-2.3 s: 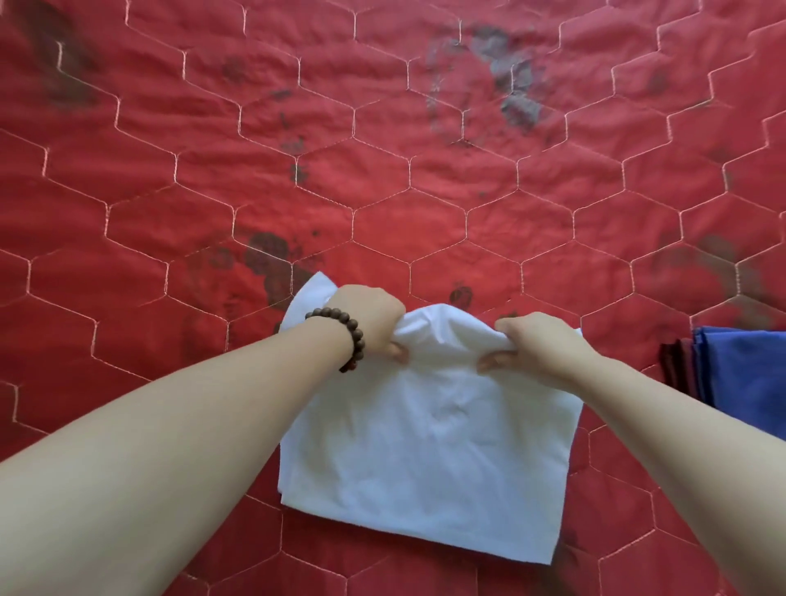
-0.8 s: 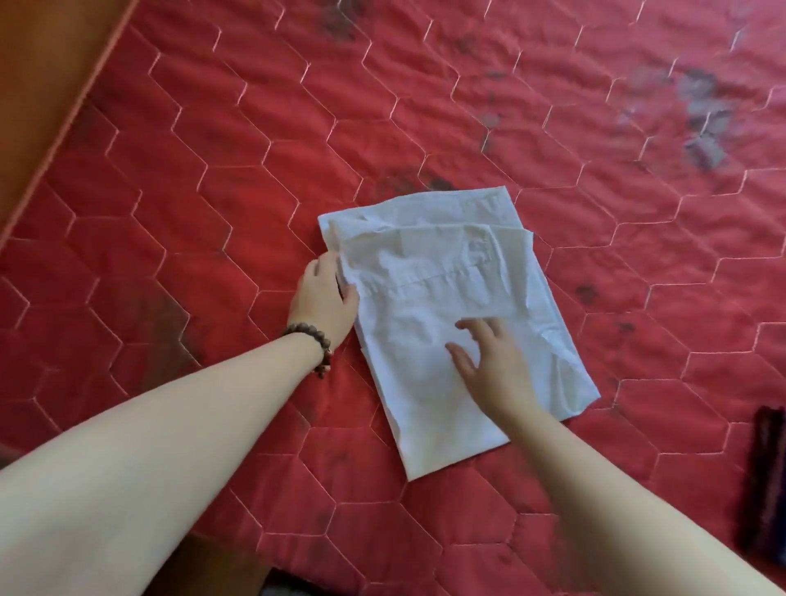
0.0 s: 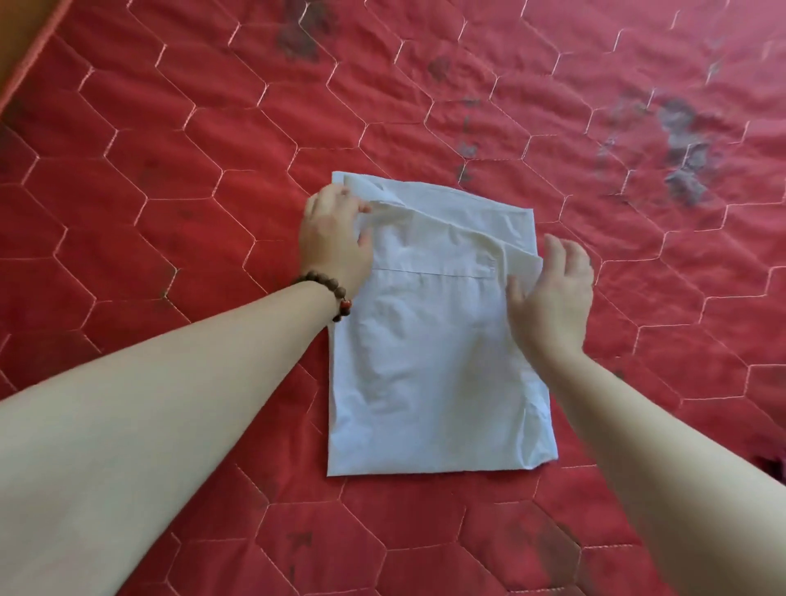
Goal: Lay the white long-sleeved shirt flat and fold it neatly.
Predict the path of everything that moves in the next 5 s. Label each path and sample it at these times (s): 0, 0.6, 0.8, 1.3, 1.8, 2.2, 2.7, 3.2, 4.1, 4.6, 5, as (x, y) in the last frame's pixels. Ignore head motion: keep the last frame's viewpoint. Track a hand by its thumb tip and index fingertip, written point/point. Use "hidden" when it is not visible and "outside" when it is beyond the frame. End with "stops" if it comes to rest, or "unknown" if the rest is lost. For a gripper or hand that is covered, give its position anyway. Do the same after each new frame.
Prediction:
white long-sleeved shirt: (438, 329) (437, 328) (437, 325) (435, 323) (436, 327) (436, 334) (439, 302) (435, 294) (433, 299) (426, 355) (550, 511)
left hand: (358, 232)/(364, 213) (410, 318)/(411, 272) (408, 340)/(398, 290) (395, 425)/(384, 368) (296, 367)/(346, 329) (351, 373)/(364, 359) (337, 293)/(331, 320) (334, 268)/(323, 249) (388, 270)/(373, 229) (372, 331)/(362, 286) (483, 472)/(486, 390)
right hand: (513, 277)/(547, 240) (461, 311)/(473, 271) (477, 323)/(497, 283) (476, 422)/(484, 376) (561, 388)/(511, 341) (524, 391)/(495, 379) (521, 323)/(513, 341) (517, 297)/(556, 286) (494, 297)/(518, 271) (493, 367)/(512, 333) (693, 566)/(703, 507)

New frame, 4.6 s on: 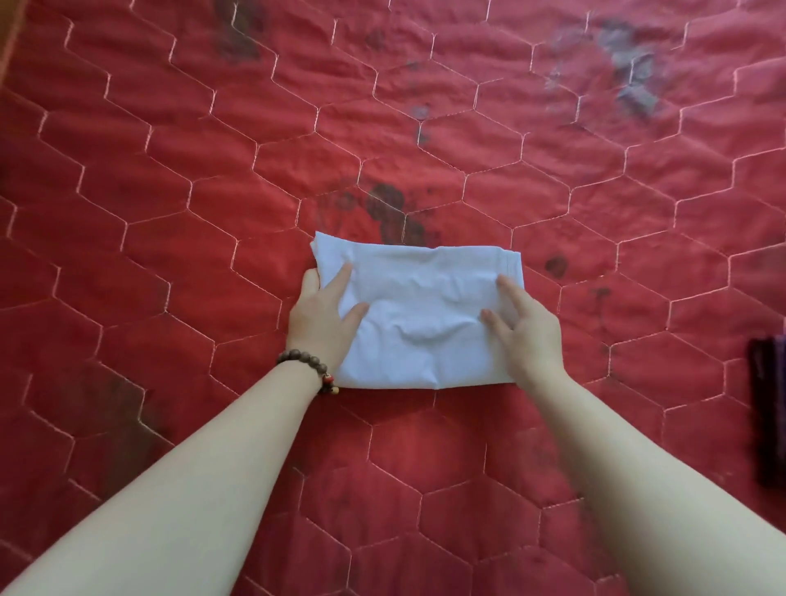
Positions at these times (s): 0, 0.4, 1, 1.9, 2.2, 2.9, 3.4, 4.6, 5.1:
white long-sleeved shirt: (421, 316) (558, 422) outside outside outside outside outside outside outside
folded blue and maroon clothes: (770, 412) (770, 412) (770, 412) (770, 412) (770, 412) outside outside outside outside
left hand: (365, 303)/(346, 263) (486, 396)/(473, 321) outside outside outside outside outside outside outside
right hand: (486, 312)/(498, 276) (696, 439)/(696, 386) outside outside outside outside outside outside outside

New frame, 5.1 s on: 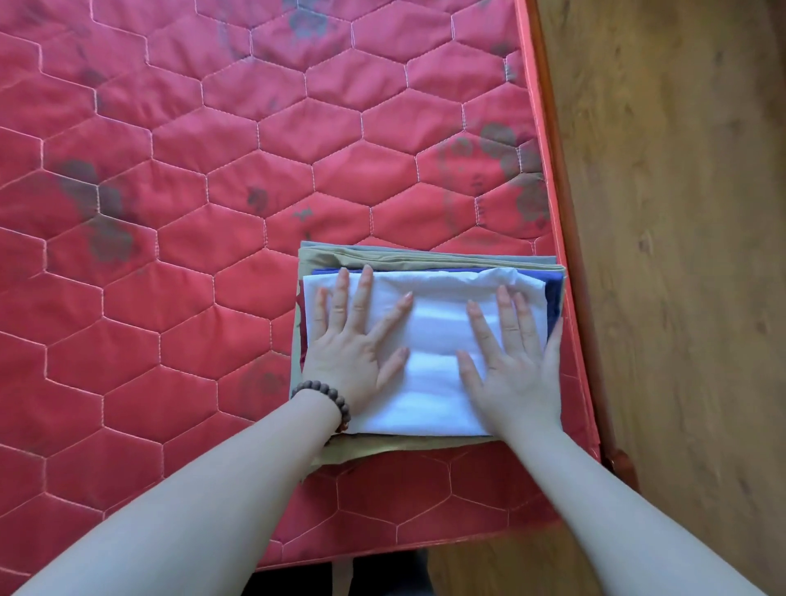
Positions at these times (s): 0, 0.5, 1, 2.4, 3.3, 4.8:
folded khaki and grey trousers: (418, 259) (418, 259) (409, 447) hidden hidden hidden
left hand: (403, 343)/(402, 291) (370, 350)/(338, 289) (361, 348)/(330, 279) unknown
right hand: (465, 351)/(476, 303) (508, 352)/(536, 305) (499, 344)/(530, 292) unknown

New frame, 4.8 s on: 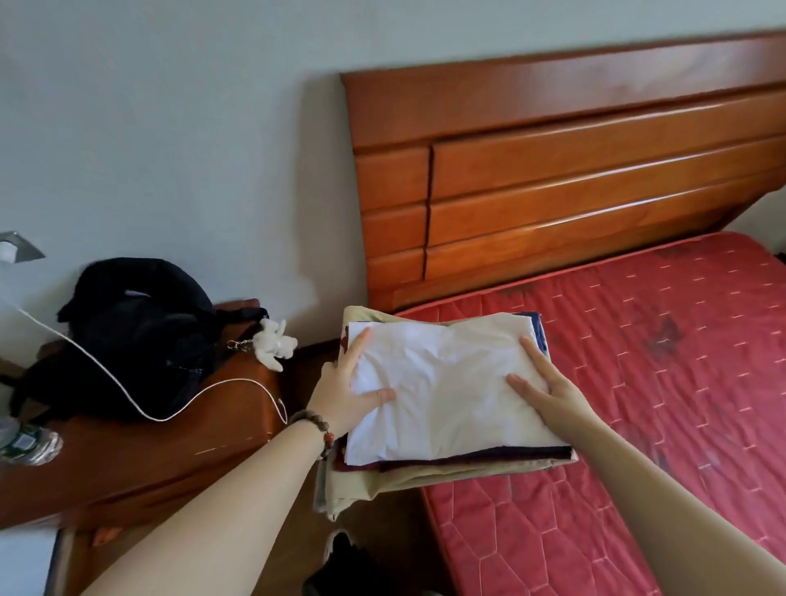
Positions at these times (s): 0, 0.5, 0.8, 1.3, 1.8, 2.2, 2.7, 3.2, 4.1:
white long-sleeved shirt: (445, 387) (439, 325) (439, 320) (435, 317) (437, 328) (437, 324) (438, 320) (434, 324) (434, 330)
folded blue and maroon clothes: (538, 329) (483, 279) (473, 278) (472, 283) (472, 283) (472, 282) (476, 286) stops
folded khaki and grey trousers: (430, 477) (440, 380) (439, 366) (442, 361) (442, 361) (439, 364) (433, 365) stops
left hand: (396, 388)/(367, 325) (414, 333)/(382, 303) (416, 332)/(389, 305) (420, 327)/(412, 311) (432, 338)/(411, 316) (439, 364)/(424, 335) (416, 347)/(418, 324) (420, 347)/(424, 329) (434, 347)/(418, 318)
right hand: (507, 368)/(526, 328) (471, 310)/(475, 283) (464, 304)/(468, 284) (439, 310)/(440, 293) (446, 321)/(448, 302) (440, 354)/(441, 322) (443, 358)/(442, 324) (448, 354)/(438, 330) (450, 323)/(457, 300)

